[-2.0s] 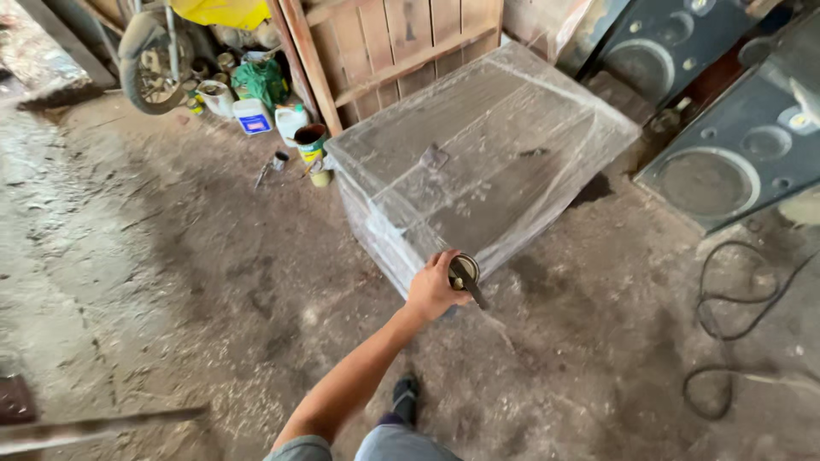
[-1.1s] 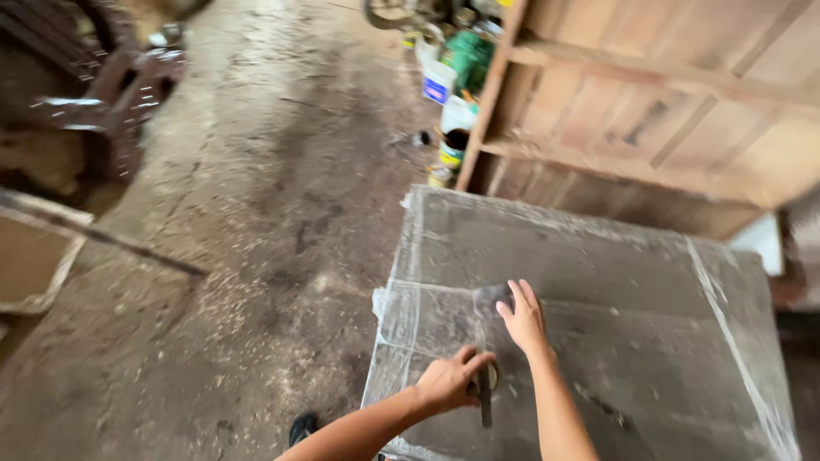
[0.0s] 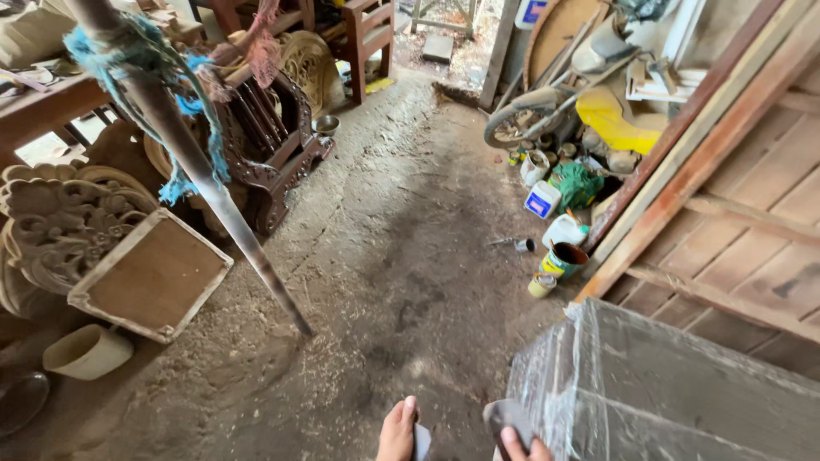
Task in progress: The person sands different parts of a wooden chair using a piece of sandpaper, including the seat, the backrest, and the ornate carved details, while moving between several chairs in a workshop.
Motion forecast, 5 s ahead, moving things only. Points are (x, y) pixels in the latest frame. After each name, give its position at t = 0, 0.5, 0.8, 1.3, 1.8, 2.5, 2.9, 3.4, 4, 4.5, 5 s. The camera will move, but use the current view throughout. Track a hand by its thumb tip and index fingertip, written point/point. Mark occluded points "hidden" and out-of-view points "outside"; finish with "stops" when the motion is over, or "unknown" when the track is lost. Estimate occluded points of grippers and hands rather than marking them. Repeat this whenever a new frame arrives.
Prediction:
grey piece of sandpaper: (507, 424) (481, 298) (452, 202) (445, 133) (451, 92) (451, 11) outside outside (452, 1) (442, 23) (422, 54)
bunch of dark worn sandpaper pieces: (420, 442) (366, 295) (354, 242) (378, 124) (422, 40) outside outside hidden hidden hidden hidden
left hand: (415, 389)/(421, 407) (364, 268)/(364, 281) (344, 219)/(348, 233) (371, 109)/(377, 118) (436, 30)/(437, 37) outside outside outside outside outside (461, 24)/(462, 29)
right hand: (503, 417)/(505, 405) (474, 282)/(471, 281) (446, 169)/(448, 175) (439, 101)/(441, 106) (448, 61)/(447, 62) outside outside outside outside outside/(445, 3) (427, 20)/(432, 29)

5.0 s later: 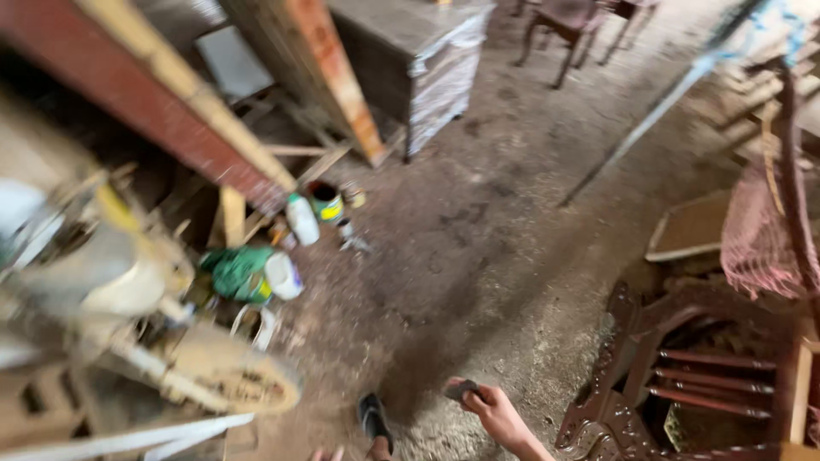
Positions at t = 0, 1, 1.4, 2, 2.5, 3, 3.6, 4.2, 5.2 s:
grey piece of sandpaper: (460, 391) (540, 129) (556, 76) (580, 7) outside outside outside outside outside
bunch of dark worn sandpaper pieces: hidden (444, 106) (496, 66) outside outside outside outside outside outside
left hand: (371, 400)/(368, 402) (492, 107)/(488, 115) (501, 55)/(500, 61) outside outside outside outside outside outside
right hand: (465, 393)/(454, 382) (543, 164)/(539, 175) (560, 70)/(555, 76) outside/(583, 6) outside outside outside outside outside

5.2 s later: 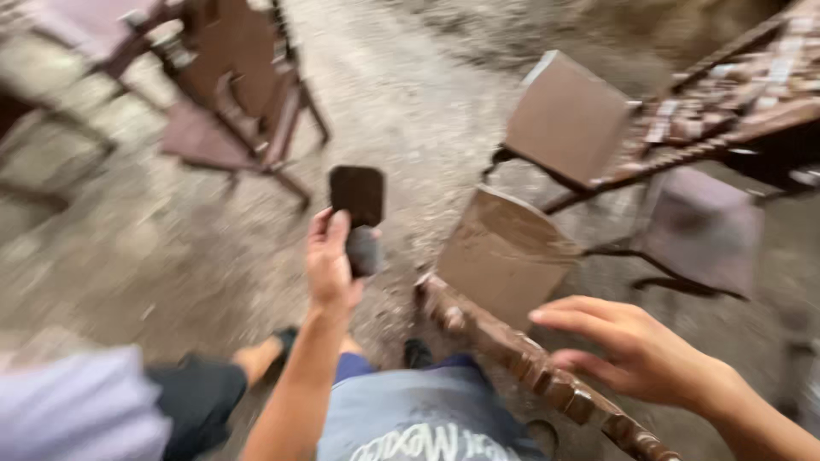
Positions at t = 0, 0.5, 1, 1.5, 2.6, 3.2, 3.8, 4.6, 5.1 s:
grey piece of sandpaper: (363, 250) (334, 130) outside outside outside outside outside outside outside
bunch of dark worn sandpaper pieces: (357, 196) (350, 79) outside outside outside outside outside outside outside
left hand: (337, 219)/(340, 214) (327, 86)/(333, 88) outside outside outside outside outside outside outside
right hand: (554, 367)/(528, 319) (361, 161)/(366, 132) outside outside outside outside outside outside outside

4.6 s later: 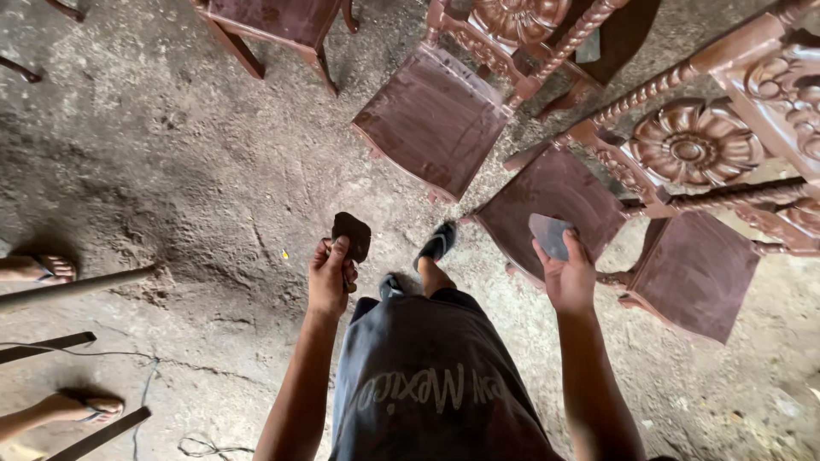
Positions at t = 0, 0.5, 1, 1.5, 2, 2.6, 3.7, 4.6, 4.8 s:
grey piece of sandpaper: (552, 236) (548, 303) (583, 326) (592, 317) (593, 316) (586, 305) (423, 216) hidden hidden
bunch of dark worn sandpaper pieces: (351, 237) (367, 297) (502, 317) (508, 324) (508, 303) (502, 307) (387, 213) (271, 96) (317, 124)
left hand: (342, 238)/(340, 252) (353, 302)/(356, 295) (496, 336)/(486, 311) (527, 326)/(514, 313) (517, 294)/(521, 309) (506, 300)/(515, 310) (367, 206)/(388, 196) (256, 92)/(270, 90) (297, 115)/(313, 110)
right hand: (569, 235)/(559, 221) (567, 302)/(554, 280) (601, 321)/(572, 306) (602, 308)/(582, 301) (608, 309)/(585, 299) (596, 295)/(571, 286) (431, 201)/(415, 196) (396, 123)/(406, 92) (356, 152)/(349, 126)

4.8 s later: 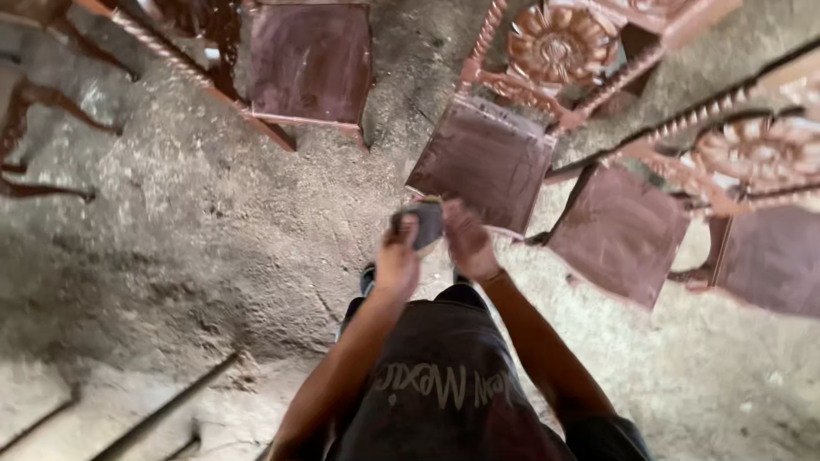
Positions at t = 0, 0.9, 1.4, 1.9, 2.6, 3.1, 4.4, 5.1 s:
grey piece of sandpaper: hidden (543, 427) (551, 406) hidden hidden (171, 63) (19, 15) outside
bunch of dark worn sandpaper pieces: (419, 223) (207, 291) (347, 282) (319, 292) (120, 266) (76, 113) (51, 18) (2, 4)
left hand: (402, 221)/(409, 209) (199, 266)/(211, 282) (358, 267)/(348, 272) (320, 277)/(315, 275) (114, 250)/(105, 248) (56, 86)/(81, 97) outside/(58, 18) outside
right hand: (455, 238)/(447, 217) (552, 399)/(545, 406) (553, 376)/(548, 371) (529, 363)/(521, 369) (291, 172)/(311, 176) (183, 46)/(182, 50) outside/(42, 7) (4, 32)/outside

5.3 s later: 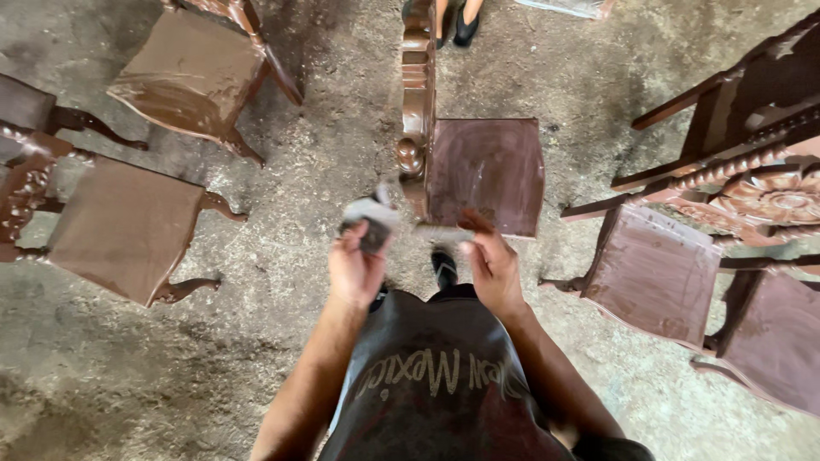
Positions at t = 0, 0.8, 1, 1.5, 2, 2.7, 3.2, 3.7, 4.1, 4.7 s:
grey piece of sandpaper: (443, 234) (462, 246) (494, 207) (451, 120) (446, 76) (442, 95) (443, 73) (462, 142) (447, 105) (442, 106)
bunch of dark worn sandpaper pieces: (369, 222) (431, 246) (424, 238) (427, 193) (412, 201) (410, 202) (406, 211) (411, 203) (412, 199) (404, 209)
left hand: (360, 226)/(367, 212) (446, 238)/(446, 243) (414, 227)/(415, 213) (442, 189)/(428, 179) (431, 195)/(423, 193) (429, 196)/(420, 196) (427, 204)/(420, 205) (430, 197)/(423, 197) (429, 193)/(422, 188) (421, 204)/(414, 204)
right hand: (461, 247)/(465, 241) (460, 261)/(460, 246) (504, 204)/(493, 197) (452, 117)/(453, 88) (445, 95)/(440, 77) (443, 96)/(441, 76) (442, 87)/(440, 70) (462, 147)/(457, 124) (446, 126)/(442, 105) (444, 125)/(440, 103)

